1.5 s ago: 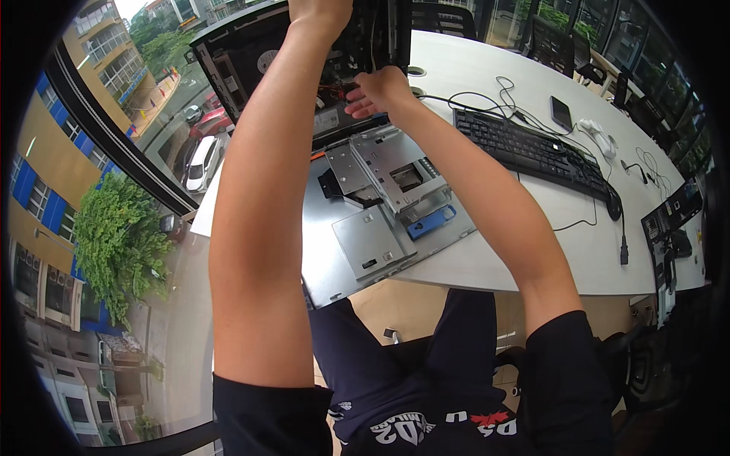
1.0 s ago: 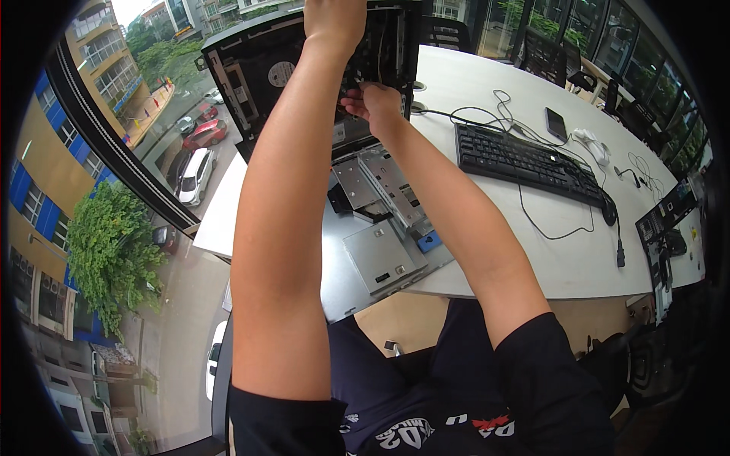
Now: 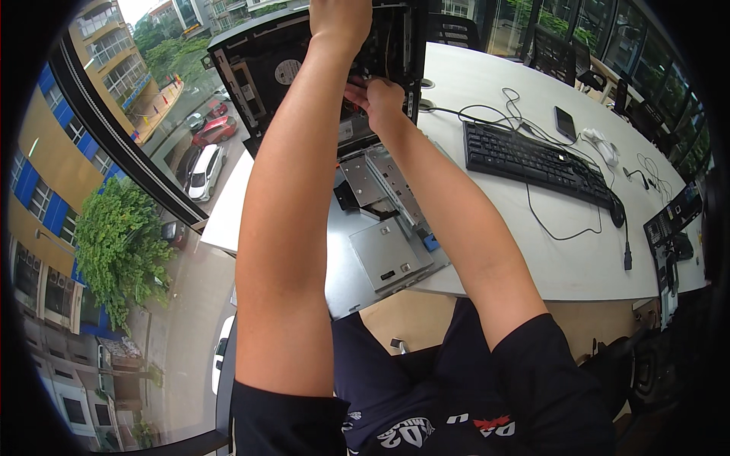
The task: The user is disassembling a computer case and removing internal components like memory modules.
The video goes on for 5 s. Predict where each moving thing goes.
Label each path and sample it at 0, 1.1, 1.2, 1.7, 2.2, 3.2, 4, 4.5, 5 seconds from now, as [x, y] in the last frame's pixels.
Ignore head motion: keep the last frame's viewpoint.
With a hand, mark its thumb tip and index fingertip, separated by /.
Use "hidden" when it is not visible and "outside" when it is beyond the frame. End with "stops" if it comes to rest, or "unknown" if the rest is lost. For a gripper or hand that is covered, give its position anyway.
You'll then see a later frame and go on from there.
RAM memory module: hidden hidden hidden hidden hidden hidden hidden [376, 58] [418, 142]
right hand: [367, 80]/[363, 79] [368, 83]/[363, 80] [368, 83]/[364, 79] [369, 83]/[365, 79] [367, 83]/[363, 81] [369, 83]/[366, 85] [361, 54]/[365, 56] [375, 68]/[382, 70] [427, 146]/[430, 145]

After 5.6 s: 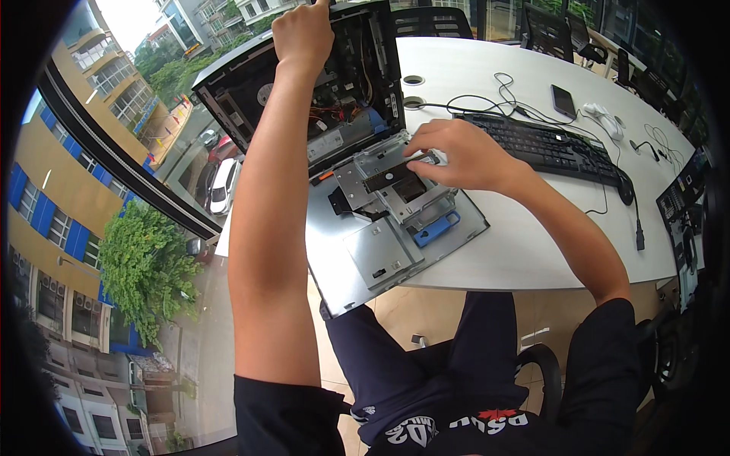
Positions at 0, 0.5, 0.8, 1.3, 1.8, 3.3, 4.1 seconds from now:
left hand: [312, 16]/[315, 8] [310, 31]/[317, 11] [288, 39]/[285, 27] [212, 127]/[211, 133] [269, 153]/[248, 161] [250, 180]/[232, 171] [265, 162]/[253, 163]
right hand: [419, 167]/[416, 161] [493, 187]/[493, 184] [493, 188]/[503, 200] [486, 191]/[498, 216] [491, 182]/[497, 208] stops

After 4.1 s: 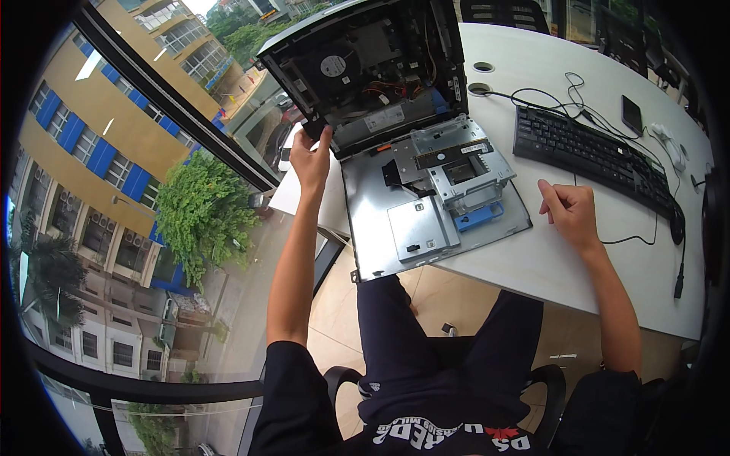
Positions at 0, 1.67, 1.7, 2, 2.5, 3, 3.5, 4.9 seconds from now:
red and orange power cable: [384, 88] [384, 88] [384, 88] [384, 88] [384, 88] [384, 88] [377, 93] [370, 100]
left hand: [328, 128]/[317, 128] [314, 135]/[304, 132] [311, 136]/[298, 133] [318, 128]/[306, 125] [325, 125]/[312, 132] [368, 115]/[356, 98] [365, 105]/[359, 98] [359, 112]/[359, 115]

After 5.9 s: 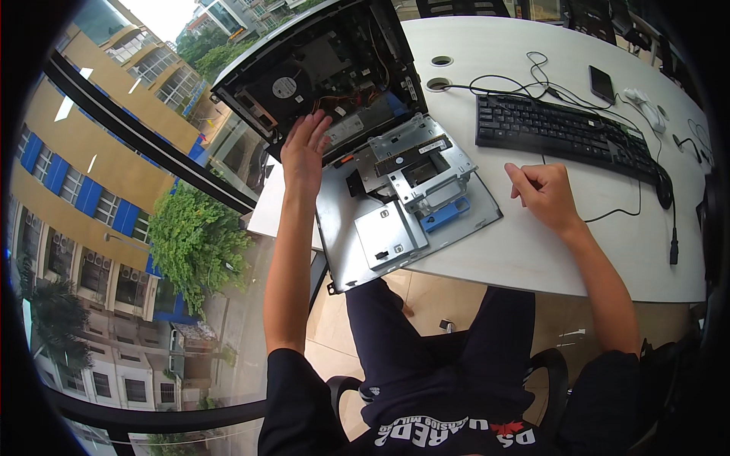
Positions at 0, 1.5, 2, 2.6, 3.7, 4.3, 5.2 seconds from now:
RAM memory module: [412, 155] [412, 155] [412, 155] [411, 156] [414, 155] [389, 119] [376, 100]
left hand: [310, 121]/[311, 114] [256, 175]/[263, 178] [260, 172]/[269, 194] [263, 172]/[281, 194] [257, 177]/[272, 196] stops
right hand: [508, 169]/[518, 197] [513, 167]/[524, 196] [510, 157]/[512, 163] [413, 154]/[393, 120] [425, 156]/[403, 136] [399, 129]/[376, 103] [381, 92]/[378, 84]

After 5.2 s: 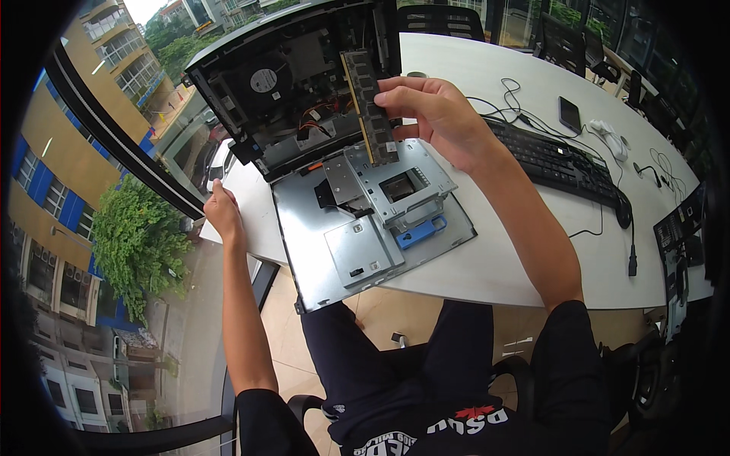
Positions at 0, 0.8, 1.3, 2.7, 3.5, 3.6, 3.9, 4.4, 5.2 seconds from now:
RAM memory module: [368, 107] [367, 106] [373, 108] [389, 58] [399, 62] [401, 62] [400, 63] [389, 65] [397, 68]
left hand: [213, 179]/[227, 202] [213, 179]/[229, 205] [213, 179]/[229, 203] [329, 33]/[290, 11] [315, 18]/outside [313, 18]/outside stops
right hand: [379, 99]/[371, 92] [379, 101]/[373, 99] [381, 99]/[379, 98] [409, 55]/[402, 52] [416, 57]/[411, 54] [416, 58]/[411, 55] [414, 60]/[410, 56] [411, 76]/[409, 61] [406, 70]/[405, 65]

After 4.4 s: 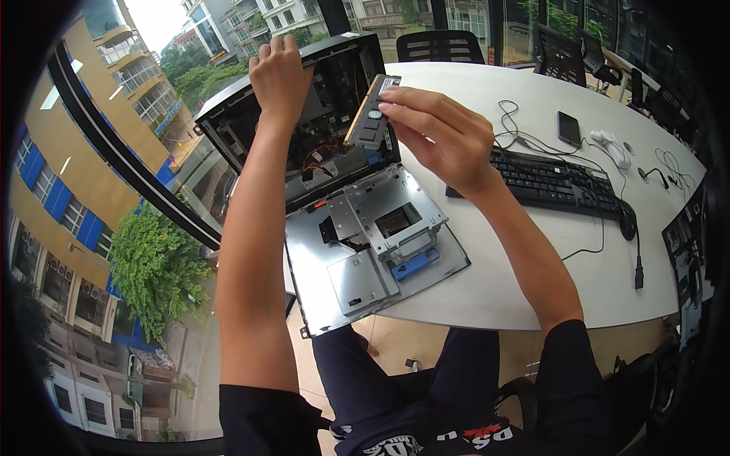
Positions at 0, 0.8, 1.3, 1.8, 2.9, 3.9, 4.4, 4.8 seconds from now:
RAM memory module: [373, 112] [385, 110] [377, 133] [355, 101] [348, 80] [348, 82] [346, 85] hidden
left hand: [307, 63]/[291, 49] [307, 61]/[291, 51] [308, 59]/[294, 46] [286, 61]/[288, 59] [291, 58]/[292, 58] stops
right hand: [392, 120]/[386, 109] [392, 113]/[392, 106] [386, 121]/[384, 128] [351, 103]/[364, 98] [346, 89]/[358, 82] [345, 86]/[358, 78] [345, 90]/[357, 85] [347, 93]/[355, 89]

